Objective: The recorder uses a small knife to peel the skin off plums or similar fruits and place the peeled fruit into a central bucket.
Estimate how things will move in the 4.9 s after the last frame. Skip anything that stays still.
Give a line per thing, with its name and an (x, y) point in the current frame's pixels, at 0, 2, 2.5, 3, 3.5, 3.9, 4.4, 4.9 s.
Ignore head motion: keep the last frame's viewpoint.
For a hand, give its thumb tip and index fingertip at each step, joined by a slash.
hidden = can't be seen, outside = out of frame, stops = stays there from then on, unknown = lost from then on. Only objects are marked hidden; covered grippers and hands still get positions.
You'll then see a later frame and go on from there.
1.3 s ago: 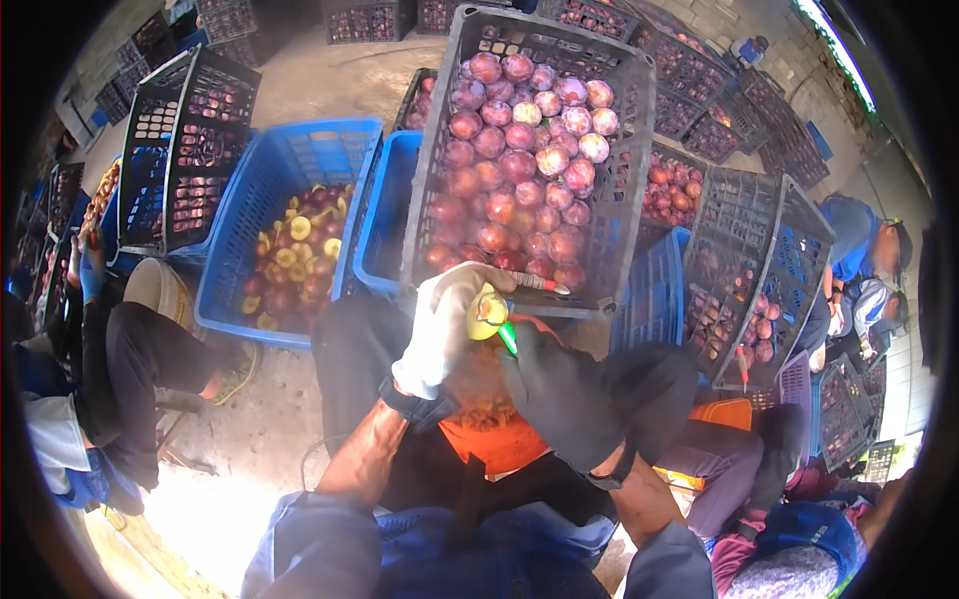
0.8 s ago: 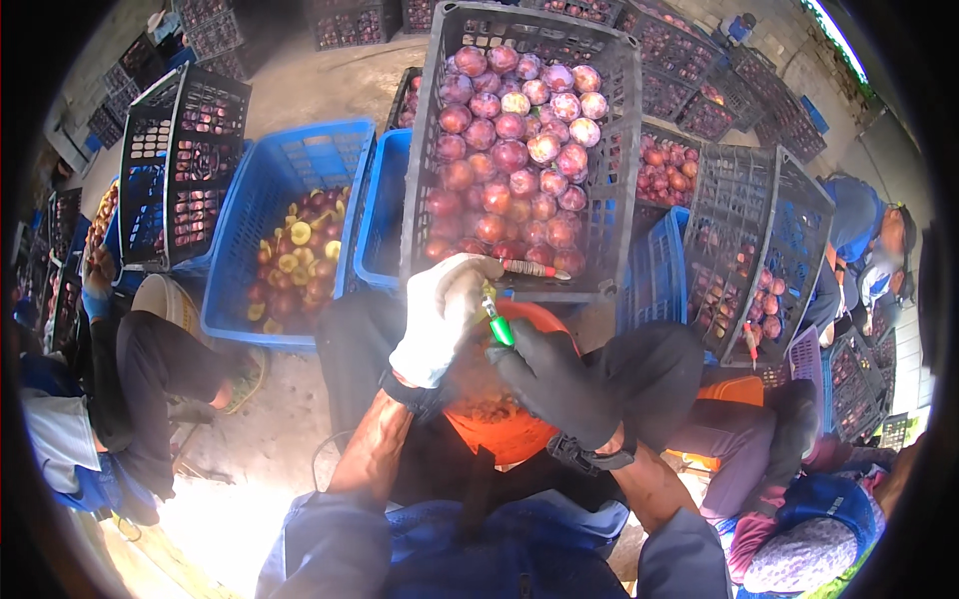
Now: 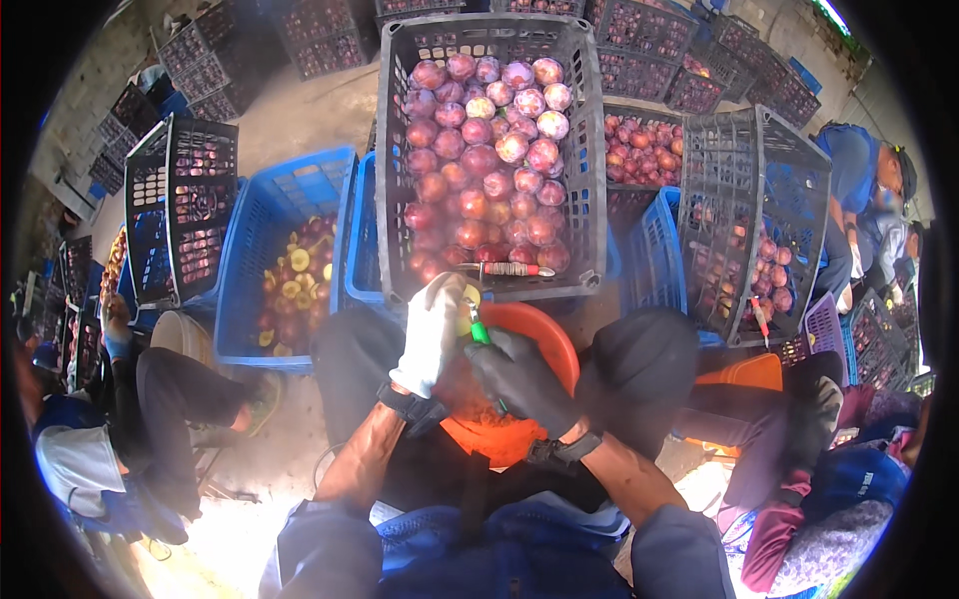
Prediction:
yellow-fleshed plum half: (466, 305) (467, 307) (473, 295) (479, 305) (486, 325) (494, 335) (431, 311) hidden
green-handled pitting tool: (479, 331) (489, 327) (496, 316) (497, 325) (506, 356) (512, 391) (528, 375) (539, 345)
left hand: (456, 284)/(472, 289) (459, 274)/(482, 286) (463, 269)/(477, 270) (470, 275)/(483, 276) (486, 308)/(490, 292) (470, 292)/(502, 300) (393, 261)/(449, 273) (297, 247)/(292, 224)
right hand: (472, 349)/(472, 359) (482, 344)/(481, 344) (480, 335)/(482, 352) (485, 342)/(483, 357) (491, 369)/(485, 382) (492, 399)/(492, 409) (518, 382)/(517, 369) (521, 370)/(527, 363)

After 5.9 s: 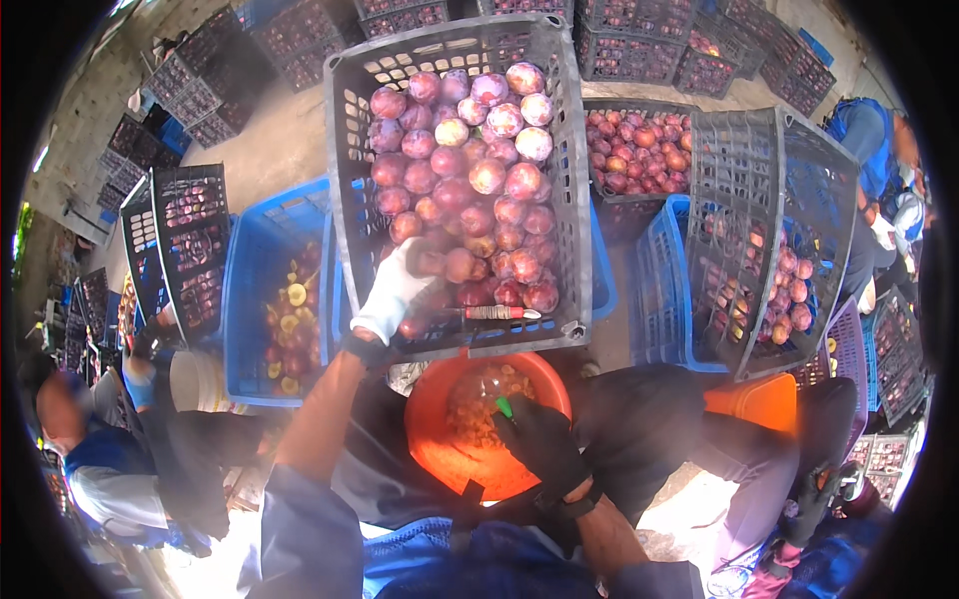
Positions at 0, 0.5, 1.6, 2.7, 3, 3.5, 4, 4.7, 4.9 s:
green-handled pitting tool: (503, 406) (497, 403) (529, 267) stops
curved knife with red wrapped handle: (491, 313) (491, 313) (482, 303) (422, 298) (425, 306) (448, 313) (451, 297) (451, 343) (457, 341)
red-purple plum: hidden hidden (386, 272) (422, 298) (418, 307) (436, 315) (433, 294) (403, 301) (406, 307)
left hand: (443, 283)/(436, 251) (518, 274)/(542, 255) (347, 262)/(383, 239) (390, 273)/(422, 264) (384, 277)/(421, 264) (407, 276)/(445, 283) (448, 304)/(431, 261) (351, 299)/(422, 265) (360, 300)/(428, 267)
right hand: (498, 419)/(505, 408) (494, 419)/(500, 410) (502, 309)/(502, 299) (433, 329)/(439, 306) (438, 339)/(442, 316) (467, 343)/(475, 336) (453, 336)/(452, 342) (465, 374)/(464, 345) (467, 374)/(470, 344)

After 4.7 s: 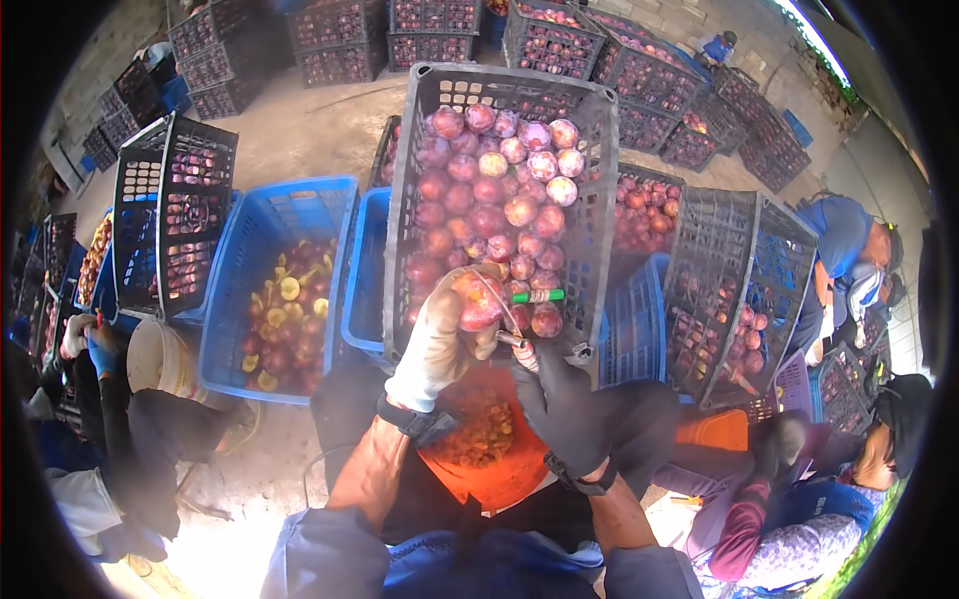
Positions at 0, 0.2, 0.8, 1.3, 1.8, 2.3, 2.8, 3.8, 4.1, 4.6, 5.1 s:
curved knife with red wrapped handle: (518, 340) (514, 342) (506, 345) (503, 351) (512, 359) (520, 356) (523, 365) (539, 381) (548, 369) (561, 352) (563, 410)
red-purple plum: (477, 299) (478, 305) (478, 304) (487, 314) (499, 319) (501, 318) (500, 324) (524, 336) (531, 351) (542, 359) (533, 363)
left hand: (438, 288)/(488, 273) (447, 290)/(493, 276) (445, 281)/(492, 281) (468, 290)/(491, 288) (496, 319)/(515, 301) (513, 334)/(520, 298) (507, 351)/(512, 304) (538, 360)/(547, 319) (552, 393)/(548, 326) (562, 394)/(556, 334) (555, 408)/(545, 327)
right hand: (520, 370)/(524, 345) (513, 373)/(520, 347) (502, 366)/(515, 350) (496, 378)/(514, 371) (503, 382)/(517, 371) (511, 376)/(520, 362) (513, 391)/(526, 384) (522, 398)/(531, 375) (526, 409)/(528, 391) (533, 417)/(543, 389) (549, 422)/(554, 414)

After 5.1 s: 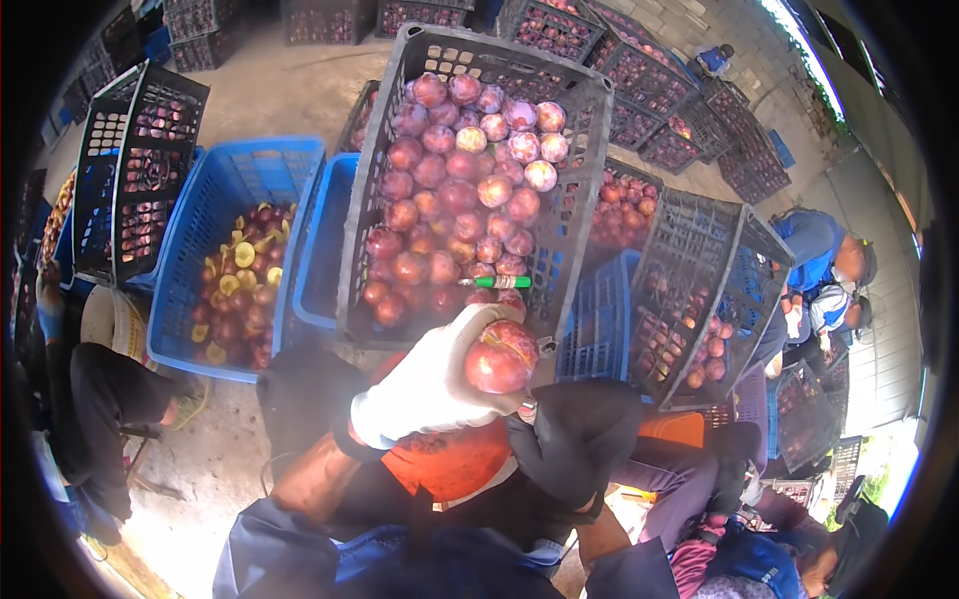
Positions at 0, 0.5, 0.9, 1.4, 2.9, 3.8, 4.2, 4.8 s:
curved knife with red wrapped handle: (526, 407) (502, 394) (493, 295) hidden hidden hidden hidden (497, 309)
red-purple plum: (501, 358) (468, 340) (455, 319) (510, 344) (468, 339) hidden hidden hidden
yellow-fleshed plum half: hidden hidden hidden hidden hidden (509, 385) (493, 387) (446, 365)
left hand: (521, 409)/(515, 320) (488, 369)/(476, 306) (468, 353)/(464, 272) (524, 360)/(519, 316) (435, 314)/(469, 332) (396, 336)/(458, 364) (255, 238)/(267, 219) (410, 342)/(398, 304)
right hand: (511, 419)/(516, 411) (498, 414)/(513, 403) (500, 309)/(504, 302) (511, 334)/(497, 322) (465, 341)/(478, 318) (490, 397)/(504, 338) (507, 364)/(487, 330) (460, 341)/(451, 338)

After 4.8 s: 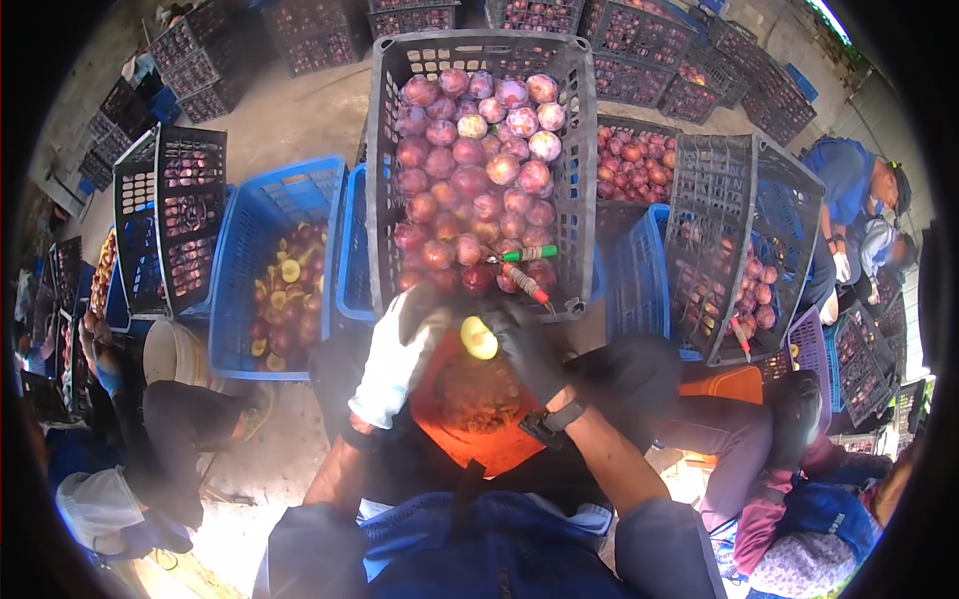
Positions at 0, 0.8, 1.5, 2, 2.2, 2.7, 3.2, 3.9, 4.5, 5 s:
curved knife with red wrapped handle: (520, 279) (522, 278) (544, 300) (541, 316) (550, 327) (493, 395) (494, 386) (478, 358) (522, 337) (531, 370)
yellow-fleshed plum half: (478, 337) (462, 287) stops
red-purple plum: hidden (437, 234) (470, 271) (500, 343) (498, 349) (457, 367) (454, 367) (460, 354) (457, 340) (470, 340)
left hand: (437, 317)/(425, 286) (445, 267)/(438, 246) (442, 250)/(484, 239) (499, 381)/(497, 301) (504, 391)/(488, 297) (427, 350)/(467, 308) (436, 354)/(469, 321) (436, 323)/(471, 313) (427, 306)/(466, 303) (444, 319)/(479, 306)
right hand: (488, 313)/(482, 311) (531, 289)/(534, 280) (539, 328)/(536, 324) (523, 350)/(522, 319) (521, 365)/(524, 326) (482, 422)/(490, 381) (480, 413)/(490, 385) (469, 377)/(482, 363) (530, 355)/(496, 381) (512, 398)/(515, 391)

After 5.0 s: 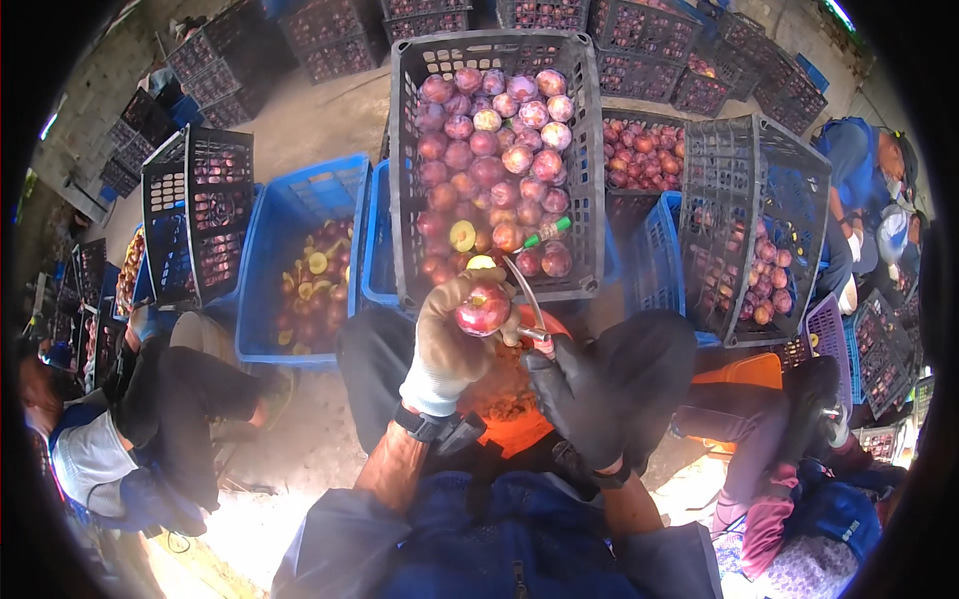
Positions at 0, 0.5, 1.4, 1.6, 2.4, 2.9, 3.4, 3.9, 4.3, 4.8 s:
curved knife with red wrapped handle: (541, 334) (534, 361) (546, 361) (543, 355) (563, 382) (560, 383) (561, 367) (548, 366) (544, 370) (562, 377)
red-purple plum: (482, 307) (495, 316) (495, 309) (493, 304) (522, 329) (534, 334) (541, 324) (531, 321) (534, 323) (545, 326)
left hand: (458, 286)/(491, 275) (471, 295)/(503, 276) (439, 277)/(503, 269) (457, 274)/(509, 267) (529, 375)/(529, 285) (532, 367)/(537, 288) (540, 351)/(547, 286) (533, 340)/(545, 291) (515, 331)/(561, 306) (561, 352)/(563, 306)
right hand: (524, 363)/(526, 357) (523, 382)/(528, 382) (529, 385)/(536, 380) (532, 376)/(537, 370) (548, 400)/(555, 386) (540, 391)/(554, 375) (544, 382)/(555, 364) (533, 382)/(544, 368) (529, 377)/(539, 356) (547, 389)/(551, 364)

